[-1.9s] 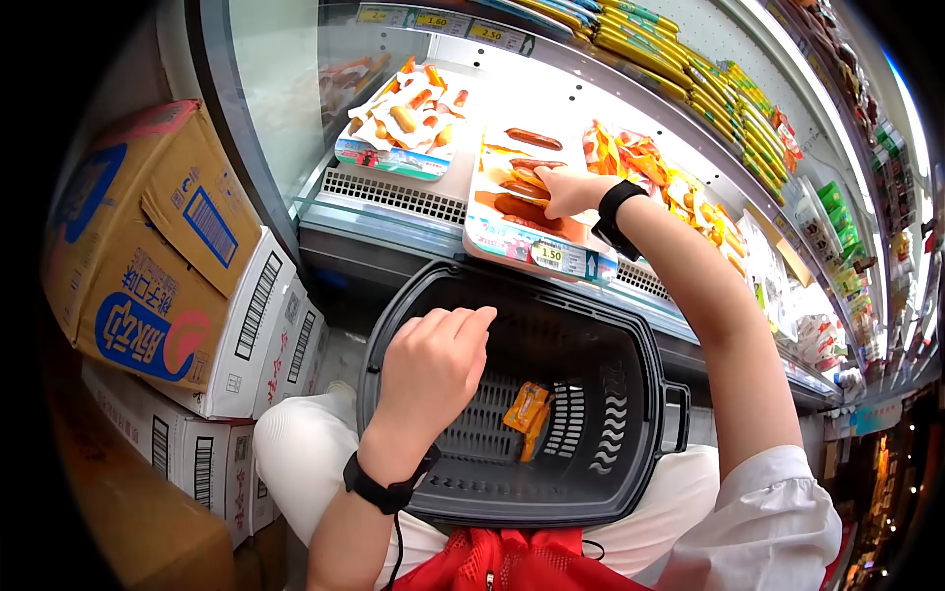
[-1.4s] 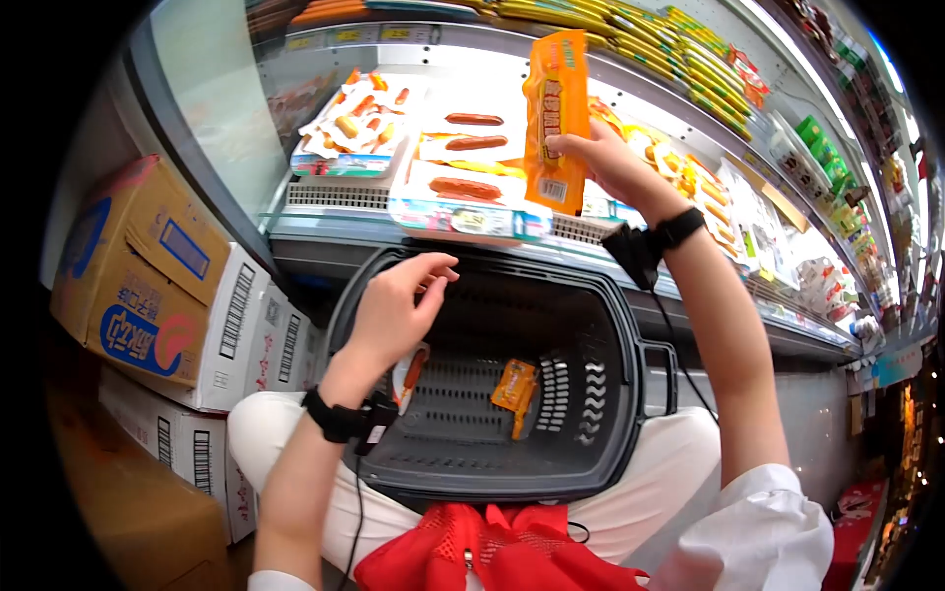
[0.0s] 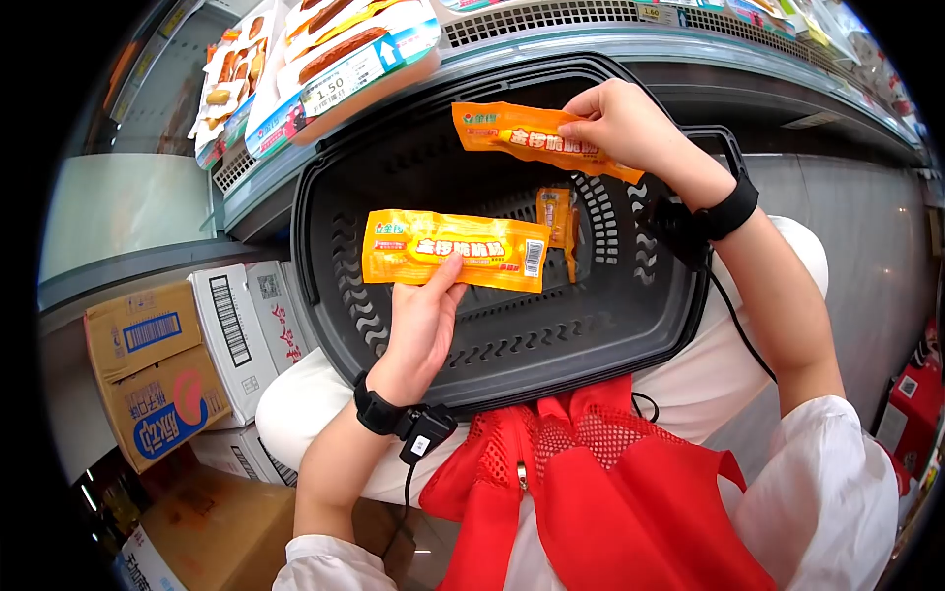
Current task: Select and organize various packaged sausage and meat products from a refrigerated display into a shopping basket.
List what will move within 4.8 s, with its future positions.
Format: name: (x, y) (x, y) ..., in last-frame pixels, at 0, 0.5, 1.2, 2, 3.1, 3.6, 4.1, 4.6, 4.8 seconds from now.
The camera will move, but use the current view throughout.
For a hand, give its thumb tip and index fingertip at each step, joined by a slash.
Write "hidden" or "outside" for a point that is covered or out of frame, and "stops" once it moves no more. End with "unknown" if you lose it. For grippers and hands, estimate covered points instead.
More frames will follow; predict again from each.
orange sausage packet: (546, 142) (542, 151) (549, 215) (575, 212) stops
orange sausage packet: (455, 250) (477, 245) (441, 227) (472, 247) (555, 226) stops
orange sausage packet: hidden hidden hidden hidden (346, 52) (349, 44) (342, 49) outside outside
left hand: (453, 251)/(448, 230) (473, 252)/(469, 232) (446, 239)/(443, 221) (480, 232)/(481, 225) (334, 19)/(335, 2) (324, 87)/(337, 26) (318, 85)/(309, 53) (280, 31)/(273, 7) outside
right hand: (564, 123)/(564, 116) (559, 123)/(553, 120) (562, 192)/(559, 191) (586, 141)/(583, 133) (611, 119)/(616, 110) (620, 100)/(628, 87) (617, 105)/(627, 90) (617, 102)/(627, 89) (583, 73)/(585, 64)

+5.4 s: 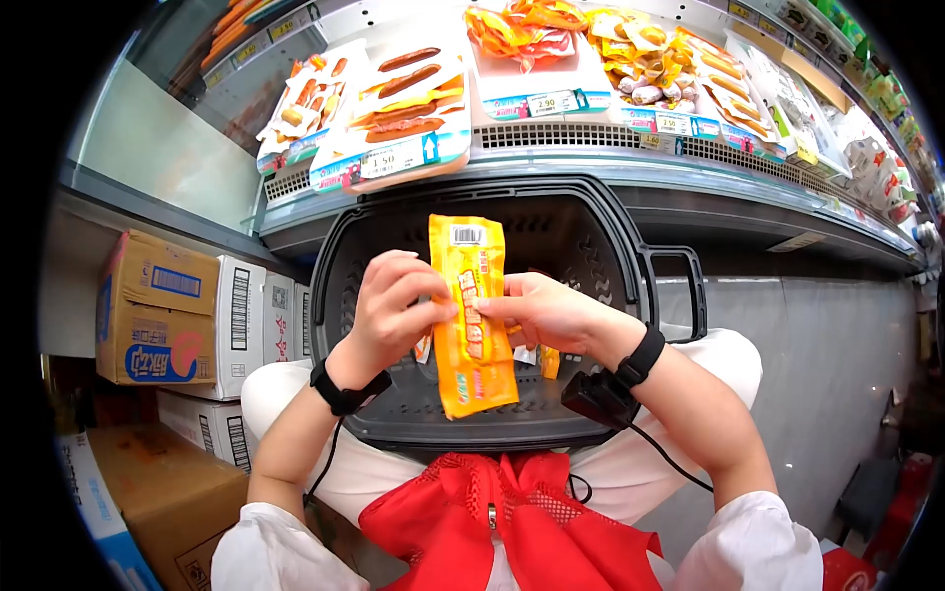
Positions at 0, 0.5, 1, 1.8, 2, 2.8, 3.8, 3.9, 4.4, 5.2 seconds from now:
orange sausage packet: (471, 313) (510, 295) (554, 352) stops
orange sausage packet: hidden hidden hidden (400, 137) (399, 136) (364, 50) (553, 237) (547, 231) (530, 243) (517, 260)
orange sausage packet: hidden hidden hidden hidden hidden (341, 41) (457, 281) (452, 283) (434, 280) (418, 280)
left hand: (446, 309)/(448, 308) (412, 288)/(424, 273) (362, 254)/(364, 244) (379, 242)/(374, 243) (379, 233)/(375, 235) (356, 217)/(353, 207) (459, 293)/(467, 281) (458, 296)/(466, 283) (449, 290)/(457, 269) (415, 253)/(445, 255)
right hand: (479, 293)/(462, 299) (489, 292)/(486, 282) (530, 253)/(549, 233) (395, 148)/(401, 112) (390, 153)/(398, 116) (336, 66)/(345, 56) (552, 195)/(538, 199) (554, 189)/(539, 196) (552, 196)/(535, 196) (529, 219)/(518, 224)

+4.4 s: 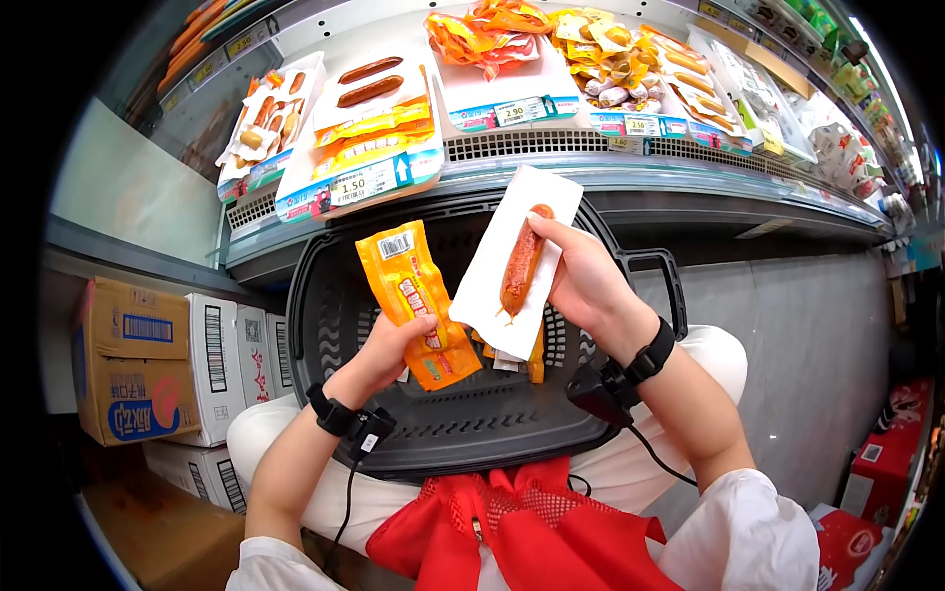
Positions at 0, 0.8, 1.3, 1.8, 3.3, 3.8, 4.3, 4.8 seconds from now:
orange sausage packet: (518, 262) (505, 279) (508, 279) (515, 256) (495, 316) (498, 318) hidden hidden
orange sausage packet: (418, 304) (402, 305) (443, 305) (437, 301) (405, 307) (429, 314) (461, 335) (492, 323)
left hand: (436, 314)/(440, 290) (397, 279)/(427, 277) (438, 311)/(419, 264) (438, 316)/(418, 272) (372, 287)/(421, 276) (404, 296)/(430, 292) (439, 328)/(450, 324) (423, 321)/(432, 296)
right hand: (540, 213)/(520, 212) (514, 236)/(503, 241) (506, 259)/(498, 248) (514, 248)/(504, 238) (510, 303)/(504, 303) (526, 316)/(521, 307) (461, 309)/(467, 314) (533, 274)/(541, 249)

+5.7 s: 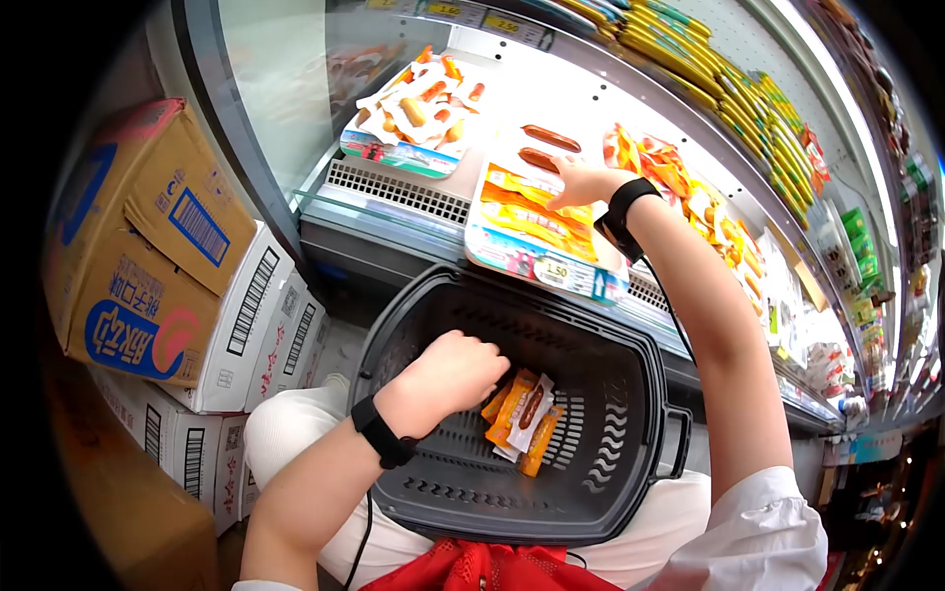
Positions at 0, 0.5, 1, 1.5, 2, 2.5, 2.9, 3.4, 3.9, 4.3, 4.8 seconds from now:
white display tray with price tag: (542, 211) (542, 211) (542, 211) (542, 211) (542, 211) (542, 211) (542, 211) (542, 211) (542, 211) (512, 230) (489, 251)
orange sausage packet: (542, 161) (541, 163) (637, 324) (498, 412) (484, 424) (530, 416) (546, 389) (531, 398) (480, 449) stops
left hand: (492, 373)/(491, 365) (478, 341)/(474, 332) (553, 362)/(554, 350) (548, 406)/(541, 384) (558, 385)/(580, 416) (580, 413)/(590, 425) (577, 432)/(572, 428) (571, 349)/(564, 316) (515, 249)/(528, 254) (443, 284)/(458, 297) (396, 336)/(405, 342)
right hand: (553, 202)/(558, 161) (535, 177)/(534, 170) (629, 333)/(634, 308) (571, 474)/(568, 466) (604, 412)/(617, 381) (625, 391)/(625, 393) (656, 371)/(647, 375) (614, 414)/(613, 413) (591, 437)/(584, 434) (592, 433)/(583, 430) (605, 300)/(598, 291)

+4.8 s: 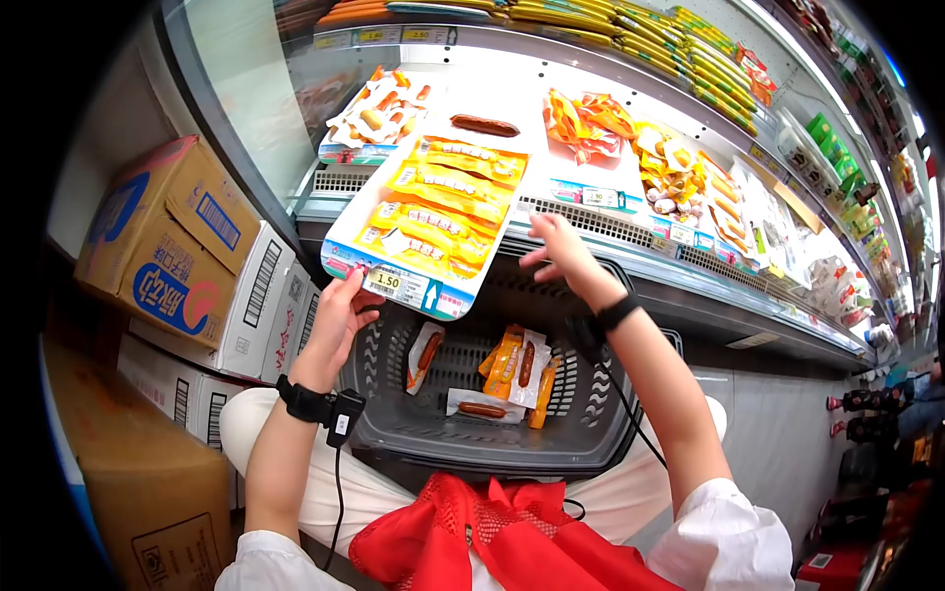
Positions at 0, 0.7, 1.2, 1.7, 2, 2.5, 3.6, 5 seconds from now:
white display tray with price tag: (439, 207) (463, 214) (498, 209) (491, 208) (499, 207) hidden (507, 215) (497, 218)
orange sausage packet: (484, 127) (484, 127) (484, 127) (587, 198) (614, 202) (577, 385) hidden (539, 366)
left hand: (358, 266)/(368, 274) (352, 246)/(358, 239) (386, 231)/(370, 198) (390, 229)/(370, 202) (390, 222)/(369, 199) unknown
right hand: (530, 216)/(535, 219) (496, 239)/(511, 245) (529, 259)/(518, 256) (578, 239)/(614, 208) (629, 225)/(643, 211) (589, 390)/(590, 359) (458, 407)/(463, 397) (598, 248)/(594, 255)

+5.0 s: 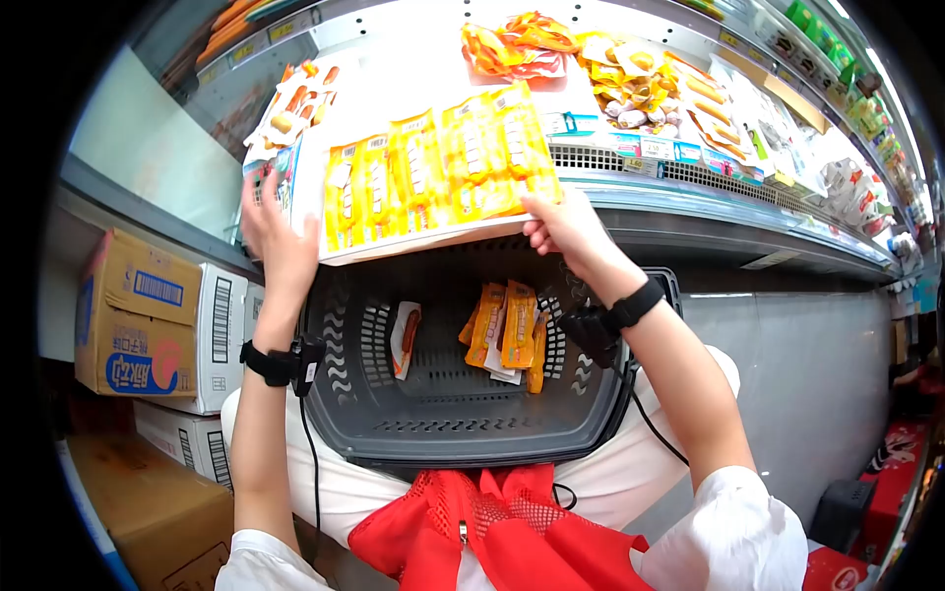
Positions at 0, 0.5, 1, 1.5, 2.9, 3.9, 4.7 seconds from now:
white display tray with price tag: (428, 177) (456, 157) (454, 159) (453, 182) (473, 160) (455, 173) (469, 171)
orange sausage packet: (470, 155) (478, 144) (424, 147) (501, 347) (573, 361) stops
orange sausage packet: hidden hidden hidden (445, 164) (469, 139) hidden hidden
orange sausage packet: hidden hidden hidden hidden hidden (450, 163) (414, 126)
left hand: (301, 210)/(276, 183) (501, 170)/(478, 115) (411, 135)/(451, 120) (492, 333)/(509, 335) (495, 118)/(496, 124) (455, 166)/(457, 162) (404, 160)/(414, 118)
right hand: (532, 188)/(531, 198) (538, 179)/(528, 184) (541, 181)/(531, 183) (538, 185)/(525, 193) (536, 190)/(530, 188) (551, 184)/(528, 185) (550, 187)/(528, 186)

